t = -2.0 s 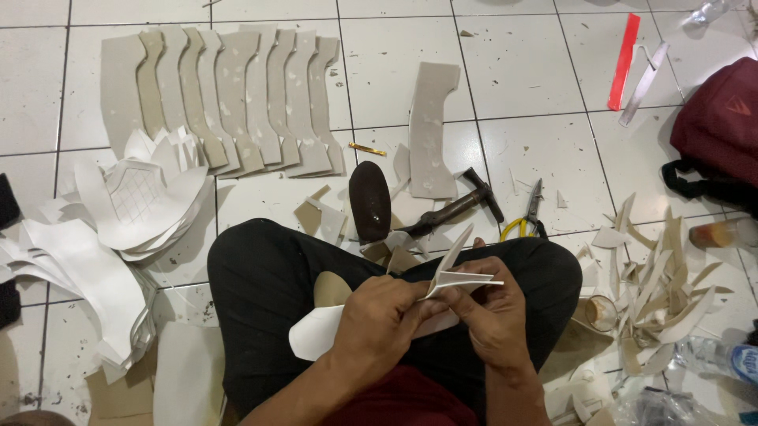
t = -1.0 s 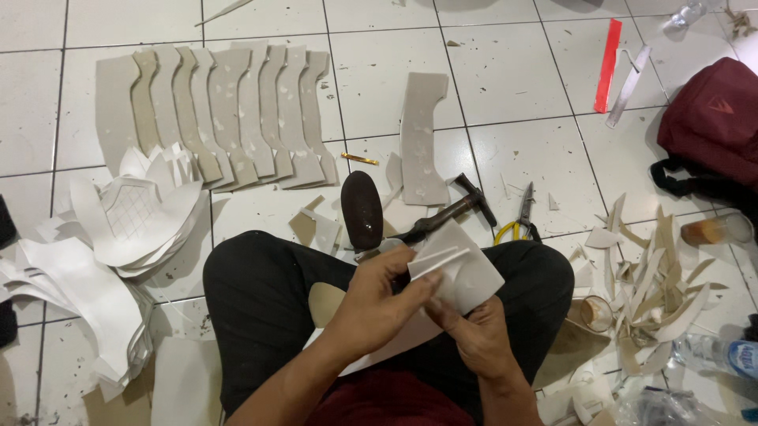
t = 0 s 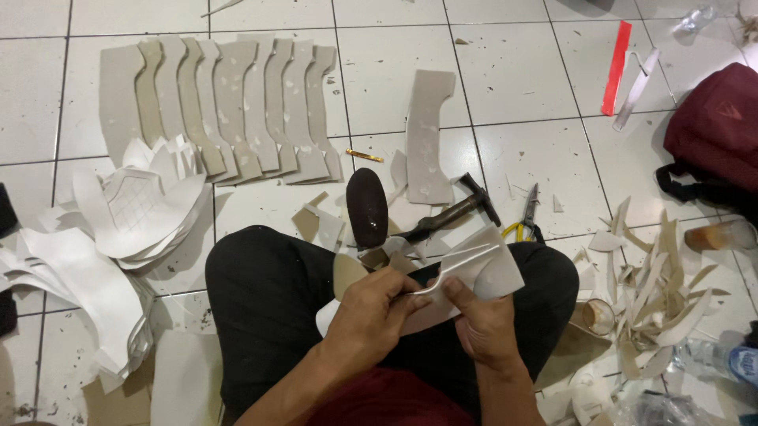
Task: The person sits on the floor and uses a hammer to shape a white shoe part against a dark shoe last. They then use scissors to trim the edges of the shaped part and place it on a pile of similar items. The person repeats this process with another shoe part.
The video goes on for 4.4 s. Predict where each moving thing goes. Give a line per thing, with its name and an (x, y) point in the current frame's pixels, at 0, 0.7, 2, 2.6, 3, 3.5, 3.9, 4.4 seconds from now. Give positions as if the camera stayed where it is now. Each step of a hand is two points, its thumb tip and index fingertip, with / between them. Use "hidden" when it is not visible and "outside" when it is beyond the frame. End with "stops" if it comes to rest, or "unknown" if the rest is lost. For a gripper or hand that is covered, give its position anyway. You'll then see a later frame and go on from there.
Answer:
white shoe part with beige lining: (424, 310) (441, 292) (343, 267) (336, 266) (339, 268) (346, 263) (342, 263) (343, 256)
left hand: (427, 298)/(415, 300) (395, 363)/(383, 351) (338, 288)/(334, 261) (321, 276)/(334, 274) (332, 283)/(335, 300) (332, 274)/(339, 255) (351, 280)/(352, 272) (350, 275)/(350, 257)
right hand: (450, 279)/(463, 253) (497, 248)/(486, 240) (387, 296)/(392, 290) (379, 302)/(379, 299) (376, 297)/(380, 285) (383, 291)/(382, 283) (389, 288)/(384, 292) (373, 287)/(361, 270)

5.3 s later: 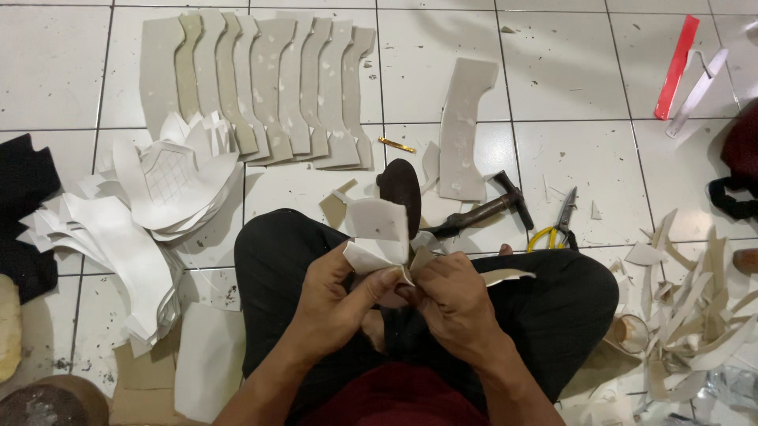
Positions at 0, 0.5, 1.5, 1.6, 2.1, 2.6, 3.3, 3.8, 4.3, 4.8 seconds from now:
white shoe part with beige lining: (381, 251) (386, 248) (420, 266) (421, 268) (395, 250) (404, 239) (421, 227) (437, 200) (377, 238) (393, 238)
left hand: (393, 275)/(397, 260) (390, 259)/(396, 253) (418, 291)/(423, 283) (418, 296)/(425, 286) (403, 264)/(406, 254) (408, 253)/(404, 231) (407, 253)/(358, 194) (418, 259)/(418, 253) (365, 248)/(369, 244) (399, 229)/(391, 238)
right hand: (402, 286)/(401, 284) (402, 281)/(415, 293) (416, 283)/(398, 213) (409, 278)/(391, 219) (439, 238)/(423, 214) (404, 266)/(429, 295) (433, 236)/(422, 257) (478, 150)/(475, 137) (434, 173)/(441, 166) (464, 169)/(454, 175)

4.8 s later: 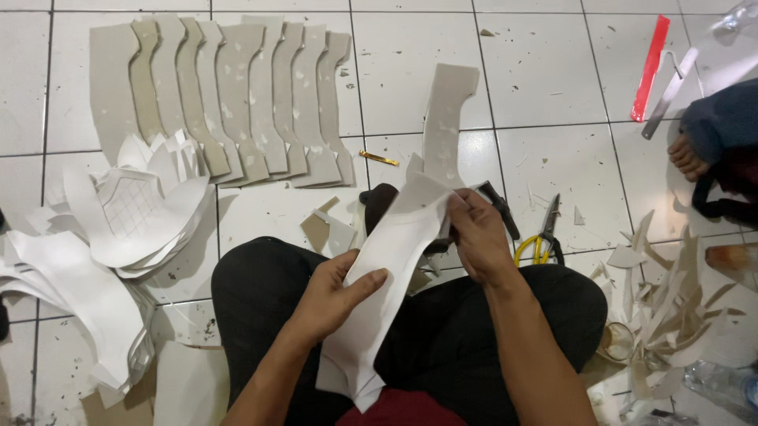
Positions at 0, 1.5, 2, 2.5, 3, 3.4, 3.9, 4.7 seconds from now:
white shoe part with beige lining: (381, 275) (530, 333) (536, 332) (547, 338) (388, 285) (382, 283) (380, 287) (380, 297)
dark hammer: (495, 206) (495, 206) (495, 206) (495, 206) (467, 230) (483, 213) (466, 216) (415, 218)
left hand: (388, 270)/(379, 278) (537, 319)/(522, 278) (514, 293)/(500, 262) (538, 347)/(524, 322) (375, 290)/(368, 240) (370, 291)/(373, 265) (373, 296)/(373, 264) (368, 307)/(370, 274)
right hand: (452, 196)/(441, 201) (594, 292)/(606, 266) (605, 256)/(552, 252) (645, 225)/(612, 243) (463, 205)/(477, 227) (483, 203)/(509, 215) (456, 234)/(463, 216) (410, 232)/(417, 213)

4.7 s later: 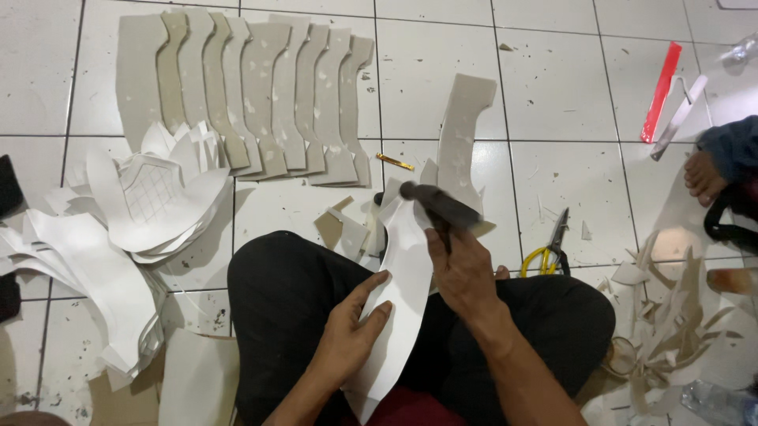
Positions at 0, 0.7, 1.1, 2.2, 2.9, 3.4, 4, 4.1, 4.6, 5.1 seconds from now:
white shoe part with beige lining: (397, 296) (329, 198) (342, 188) (331, 193) (335, 187) (348, 197) (361, 214) stops
dark hammer: (441, 220) (510, 214) (459, 259) (446, 257) (503, 235) (482, 248) (472, 260) stops
yellow-handled scissors: (553, 247) (553, 247) (553, 247) (553, 247) (553, 247) (553, 247) (553, 247) (553, 247) (568, 251) (470, 320)
left hand: (386, 306)/(387, 273) (357, 229)/(338, 205) (358, 194)/(334, 179) (356, 201)/(320, 186) (329, 198)/(318, 172) (361, 227)/(331, 182) (370, 252)/(345, 202) (374, 255)/(347, 208) (375, 256)/(353, 213) (384, 252)/(366, 211)
right hand: (431, 234)/(437, 217) (489, 229)/(502, 210) (449, 277)/(453, 258) (424, 273)/(425, 249) (496, 235)/(488, 237) (483, 241)/(478, 240) (602, 239)/(599, 236) (575, 260)/(579, 276) (562, 271)/(569, 271) (471, 315)/(437, 327)

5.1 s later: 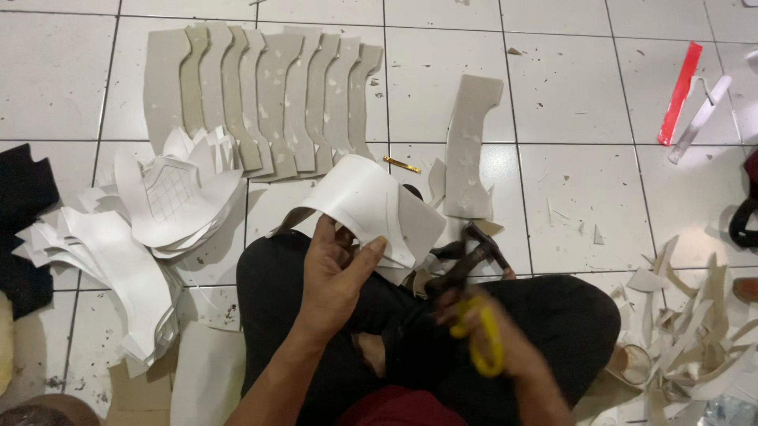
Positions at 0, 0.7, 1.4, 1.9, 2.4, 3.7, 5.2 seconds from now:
white shoe part with beige lining: (361, 204) (372, 212) (367, 204) (393, 213) (406, 221) (381, 289) (437, 311)
yellow-handled scissors: (471, 317) (438, 324) (429, 330) (445, 325) (449, 314) (447, 345) (452, 371)
left hand: (381, 244)/(365, 205) (393, 251)/(383, 217) (387, 238)/(367, 201) (406, 249)/(390, 215) (426, 263)/(413, 228) (396, 274)/(394, 234) (423, 254)/(414, 249)
right hand: (471, 311)/(439, 325) (430, 334)/(415, 333) (418, 331)/(399, 301) (424, 312)/(401, 295) (430, 309)/(407, 299) (442, 367)/(408, 338) (437, 303)/(414, 300)

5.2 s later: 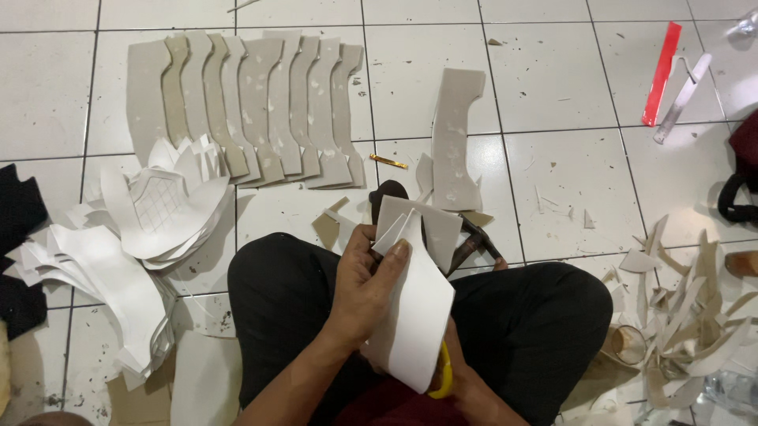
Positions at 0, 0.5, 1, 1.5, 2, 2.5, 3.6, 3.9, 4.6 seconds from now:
white shoe part with beige lining: (412, 298) (399, 303) (380, 316) (373, 320) (445, 329) (337, 266) (97, 284) (101, 289) (101, 289)
yellow-handled scissors: (445, 361) (440, 308) (442, 306) (458, 295) (516, 263) (523, 224) (531, 207) (525, 208) (499, 218)
left hand: (403, 246)/(396, 241) (404, 261)/(406, 243) (405, 272)/(417, 251) (394, 271)/(400, 259) (433, 331)/(430, 316) (297, 307)/(305, 294) (152, 295)/(114, 295) (271, 278)/(237, 255) (331, 262)/(304, 242)
right hand: (427, 295)/(404, 293) (413, 315)/(416, 315) (437, 320)/(409, 280) (449, 293)/(440, 321) (481, 271)/(485, 266) (500, 224)/(503, 230) (531, 221)/(542, 229) (525, 221)/(534, 227) (484, 216)/(491, 211)

